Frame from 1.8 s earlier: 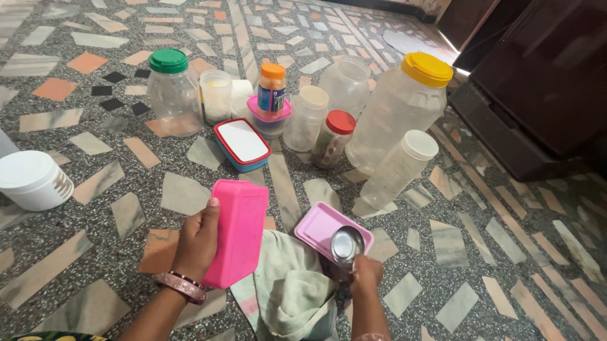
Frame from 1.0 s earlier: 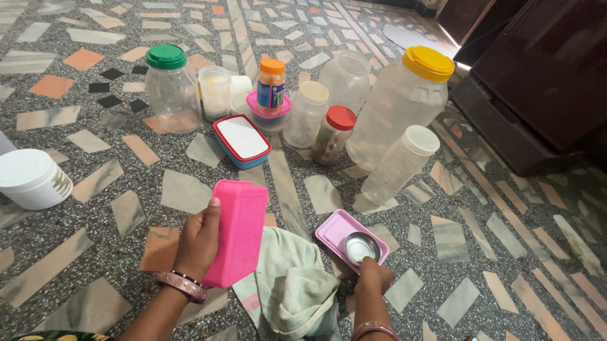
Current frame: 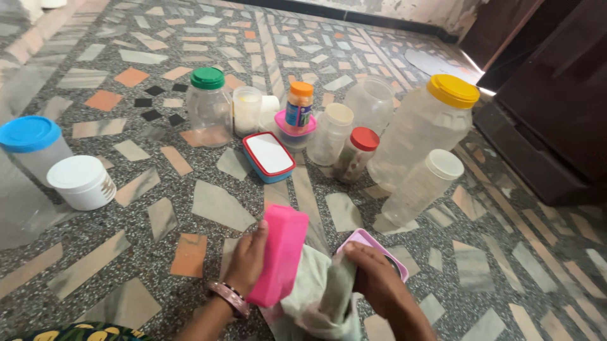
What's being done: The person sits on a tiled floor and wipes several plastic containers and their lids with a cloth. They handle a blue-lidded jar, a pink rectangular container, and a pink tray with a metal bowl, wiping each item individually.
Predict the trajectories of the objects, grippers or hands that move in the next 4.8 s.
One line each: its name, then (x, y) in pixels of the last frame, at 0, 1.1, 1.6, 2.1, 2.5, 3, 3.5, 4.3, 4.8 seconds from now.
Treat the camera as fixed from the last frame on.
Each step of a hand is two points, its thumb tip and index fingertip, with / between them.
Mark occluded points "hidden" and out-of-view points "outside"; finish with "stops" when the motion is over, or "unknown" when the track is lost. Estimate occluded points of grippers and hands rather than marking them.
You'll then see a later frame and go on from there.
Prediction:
bright pink rectangular container: (280, 254) (304, 253) (311, 269) (295, 259) (311, 238) (311, 242) (288, 261) (289, 256) (291, 262)
pale green cloth: (320, 296) (296, 284) (317, 290) (293, 289) (282, 282) (286, 289) (290, 293) (294, 284) (297, 287)
left hand: (263, 223)/(268, 251) (298, 254)/(293, 270) (301, 264)/(291, 278) (291, 239)/(289, 255) (283, 235)/(278, 264) (281, 241)/(285, 264) (282, 243)/(282, 268) stops
right hand: (352, 251)/(342, 261) (315, 247)/(320, 235) (340, 243)/(336, 250) (315, 255)/(327, 243) (291, 256)/(297, 251) (290, 259)/(294, 254) (304, 249)/(309, 245) (304, 250)/(310, 243) (313, 243)/(317, 239)

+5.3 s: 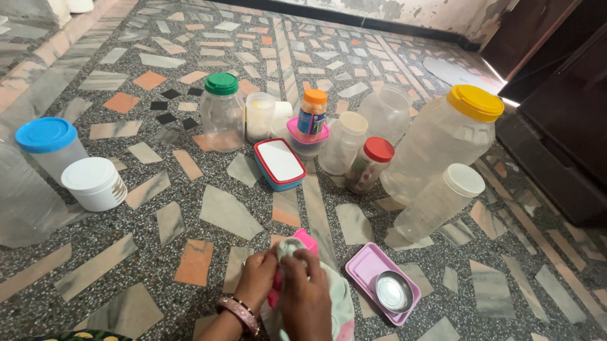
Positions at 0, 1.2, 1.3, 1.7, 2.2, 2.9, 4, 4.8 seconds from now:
bright pink rectangular container: (283, 275) (278, 286) (281, 281) (288, 282) (283, 285) stops
pale green cloth: (332, 296) (294, 309) (291, 315) (298, 320) (295, 323) (298, 319) (302, 318) (308, 310)
left hand: (277, 247)/(284, 266) (289, 247)/(281, 270) (287, 245)/(278, 272) (283, 250)/(276, 268) (283, 250)/(272, 273) (275, 243)/(267, 266) (279, 246)/(273, 268) (277, 247)/(270, 272)
right hand: (285, 274)/(284, 259) (292, 279)/(293, 268) (296, 271)/(298, 264) (315, 265)/(317, 261) (306, 274)/(309, 267) (317, 267)/(319, 266) (301, 271)/(301, 264) (310, 270)/(308, 262)

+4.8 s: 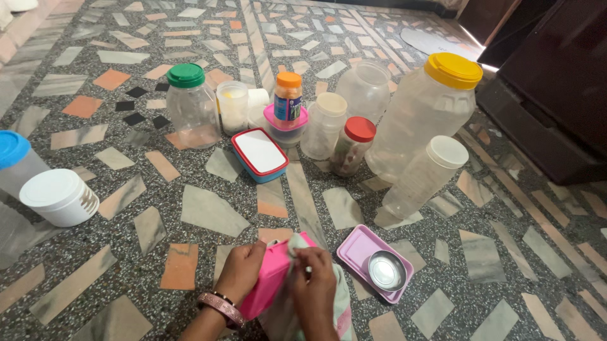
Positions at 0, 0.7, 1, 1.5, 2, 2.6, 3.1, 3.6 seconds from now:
bright pink rectangular container: (271, 276) (281, 279) (271, 281) (274, 278) (269, 278) (291, 269) (293, 261) (286, 266)
left hand: (263, 241)/(258, 267) (276, 247)/(273, 267) (269, 244)/(269, 264) (271, 246)/(265, 270) (256, 254)/(267, 247) (284, 253)/(275, 257) (285, 251)/(270, 261) (274, 245)/(277, 263)
right hand: (297, 261)/(295, 253) (306, 264)/(300, 252) (291, 272)/(285, 255) (315, 256)/(313, 248) (306, 255)/(311, 246) (309, 268)/(304, 251) (327, 249)/(327, 240) (306, 255)/(303, 246)

